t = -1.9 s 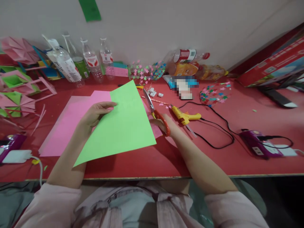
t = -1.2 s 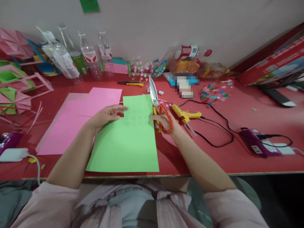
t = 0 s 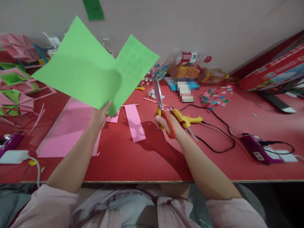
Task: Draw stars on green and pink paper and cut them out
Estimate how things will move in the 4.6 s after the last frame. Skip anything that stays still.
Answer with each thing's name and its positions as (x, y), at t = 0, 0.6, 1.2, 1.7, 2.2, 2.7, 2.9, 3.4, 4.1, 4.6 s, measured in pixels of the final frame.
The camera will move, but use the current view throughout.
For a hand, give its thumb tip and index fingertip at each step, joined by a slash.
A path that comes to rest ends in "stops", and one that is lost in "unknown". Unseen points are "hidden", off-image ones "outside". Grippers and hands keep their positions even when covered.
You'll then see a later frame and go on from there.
scissors with red and yellow handles: (162, 110) (153, 119) (153, 120) (152, 120) (152, 119) (152, 119) (153, 119) (165, 109) (193, 94) (175, 99)
large green paper sheet: (90, 71) (101, 71) (104, 74) (113, 78) (118, 82) (121, 84) (122, 85) (119, 84) (146, 81) (135, 76)
left hand: (113, 100)/(115, 102) (118, 104)/(118, 101) (119, 106)/(121, 108) (123, 111)/(124, 117) (127, 115)/(127, 121) (127, 117)/(127, 121) (128, 116)/(127, 120) (115, 108)/(113, 101) (127, 115)/(127, 107) (127, 109)/(128, 105)
right hand: (153, 115)/(159, 119) (146, 125)/(155, 128) (145, 124)/(155, 128) (145, 122)/(154, 128) (144, 122)/(152, 129) (144, 121)/(153, 129) (145, 121)/(153, 129) (153, 115)/(161, 118) (168, 99)/(176, 103) (160, 105)/(162, 111)

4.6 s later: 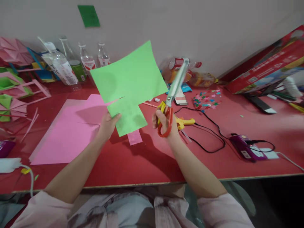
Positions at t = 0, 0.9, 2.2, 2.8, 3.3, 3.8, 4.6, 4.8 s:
scissors with red and yellow handles: (169, 103) (149, 123) (148, 119) (146, 124) (148, 122) (157, 113) (169, 110) (168, 110)
large green paper sheet: (131, 81) (128, 92) (131, 95) (122, 93) (96, 100) (100, 103) stops
small green paper with drawn stars: hidden hidden (132, 122) (129, 126) (131, 130) (137, 119) (144, 109) (141, 105)
pink paper strip: (134, 137) (134, 137) (134, 137) (134, 137) (134, 137) (134, 137) (132, 135) (126, 141)
left hand: (123, 113)/(124, 109) (120, 113)/(122, 108) (128, 120)/(129, 117) (107, 104)/(114, 104) (91, 109)/(103, 107) (119, 115)/(120, 114) (132, 132)/(134, 127) (130, 126)/(132, 123)
right hand: (155, 109)/(157, 114) (143, 125)/(149, 134) (140, 125)/(148, 128) (145, 135)/(150, 134) (144, 131)/(151, 132) (150, 122)/(157, 124) (156, 115)/(159, 119) (155, 115)/(156, 118)

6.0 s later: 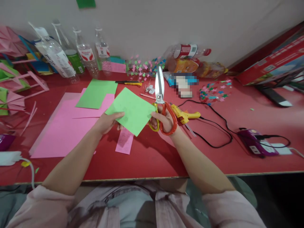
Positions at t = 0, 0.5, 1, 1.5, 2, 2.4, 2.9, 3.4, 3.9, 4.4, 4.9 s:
scissors with red and yellow handles: (161, 104) (161, 105) (144, 120) (140, 121) (140, 121) (141, 121) (140, 121) (140, 121) (141, 120) stops
small green paper with drawn stars: (131, 111) (134, 108) (96, 90) (101, 91) (103, 93) (102, 92) (104, 94) (105, 94) (109, 96) (110, 96) (113, 99)
left hand: (126, 113)/(124, 117) (135, 118)/(134, 130) (112, 99)/(115, 106) (116, 101)/(120, 110) (119, 102)/(122, 111) (118, 102)/(122, 112) (119, 103)/(123, 112) (119, 104)/(124, 113) (123, 105)/(128, 116) (124, 106)/(128, 116) (126, 107)/(130, 118)
right hand: (150, 113)/(155, 118) (148, 113)/(153, 117) (136, 127)/(145, 127) (135, 129)/(145, 131) (135, 127)/(144, 131) (134, 127)/(144, 132) (133, 128)/(144, 132) (133, 127)/(144, 132) (135, 125)/(144, 131) stops

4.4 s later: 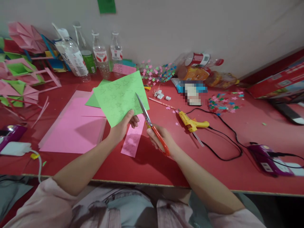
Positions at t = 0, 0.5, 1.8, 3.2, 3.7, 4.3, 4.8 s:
scissors with red and yellow handles: (151, 124) (151, 124) (154, 121) (157, 121) stops
small green paper with drawn stars: (122, 98) (124, 101) (130, 104) (130, 103) (132, 104) (133, 104) (137, 105)
left hand: (135, 109)/(138, 120) (136, 110)/(139, 121) (141, 114)/(141, 125) (121, 101)/(119, 98) (123, 102)/(122, 99) (123, 103)/(122, 100) (125, 105)/(125, 102)
right hand: (144, 129)/(152, 135) (145, 127)/(152, 135) (150, 124)/(156, 134) (153, 125)/(160, 131) (154, 123)/(157, 132) (149, 127)/(158, 132) (152, 124)/(154, 133)

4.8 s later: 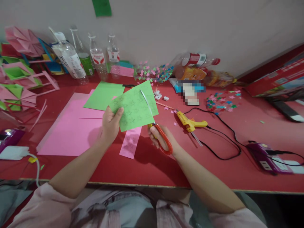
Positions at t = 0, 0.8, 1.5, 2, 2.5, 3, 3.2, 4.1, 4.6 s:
scissors with red and yellow handles: (154, 123) (155, 122) (156, 121) (163, 115) (167, 114) (153, 123) (152, 124) (150, 124) (150, 124)
small green paper with drawn stars: (134, 106) (136, 110) (135, 113) (142, 132) (143, 113) (115, 92) (117, 93) (121, 95) (125, 98)
left hand: (122, 107)/(123, 104) (125, 108)/(126, 107) (128, 109)/(128, 108) (141, 122)/(140, 120) (142, 121)/(142, 122) (117, 101)/(117, 104) (119, 102)/(119, 105) (122, 104)/(122, 109) (125, 107)/(124, 111)
right hand: (149, 125)/(152, 133) (150, 123)/(152, 133) (150, 121)/(153, 133) (151, 124)/(159, 128) (154, 120)/(158, 124) (146, 128)/(155, 132) (146, 131)/(155, 134) (144, 128)/(152, 134) (145, 128)/(152, 134)

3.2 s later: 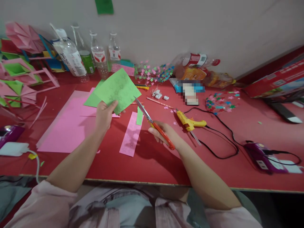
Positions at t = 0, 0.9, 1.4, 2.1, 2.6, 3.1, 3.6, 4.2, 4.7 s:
small green paper with drawn stars: (118, 91) (122, 93) (126, 97) (129, 98) (131, 100) (131, 101) (132, 102) (131, 103) (133, 107)
left hand: (120, 100)/(119, 103) (123, 102)/(122, 107) (126, 105)/(125, 109) (129, 107)/(127, 114) (130, 108)/(129, 115) (131, 109)/(130, 117) (130, 111)/(128, 118) (131, 111)/(130, 114) (130, 106)/(131, 107)
right hand: (146, 129)/(155, 133) (145, 126)/(152, 133) (145, 126)/(152, 133) (145, 125)/(150, 133) (145, 124)/(149, 133) (145, 125)/(151, 134) (147, 124)/(150, 133) (147, 124)/(151, 133) (146, 125)/(149, 134)

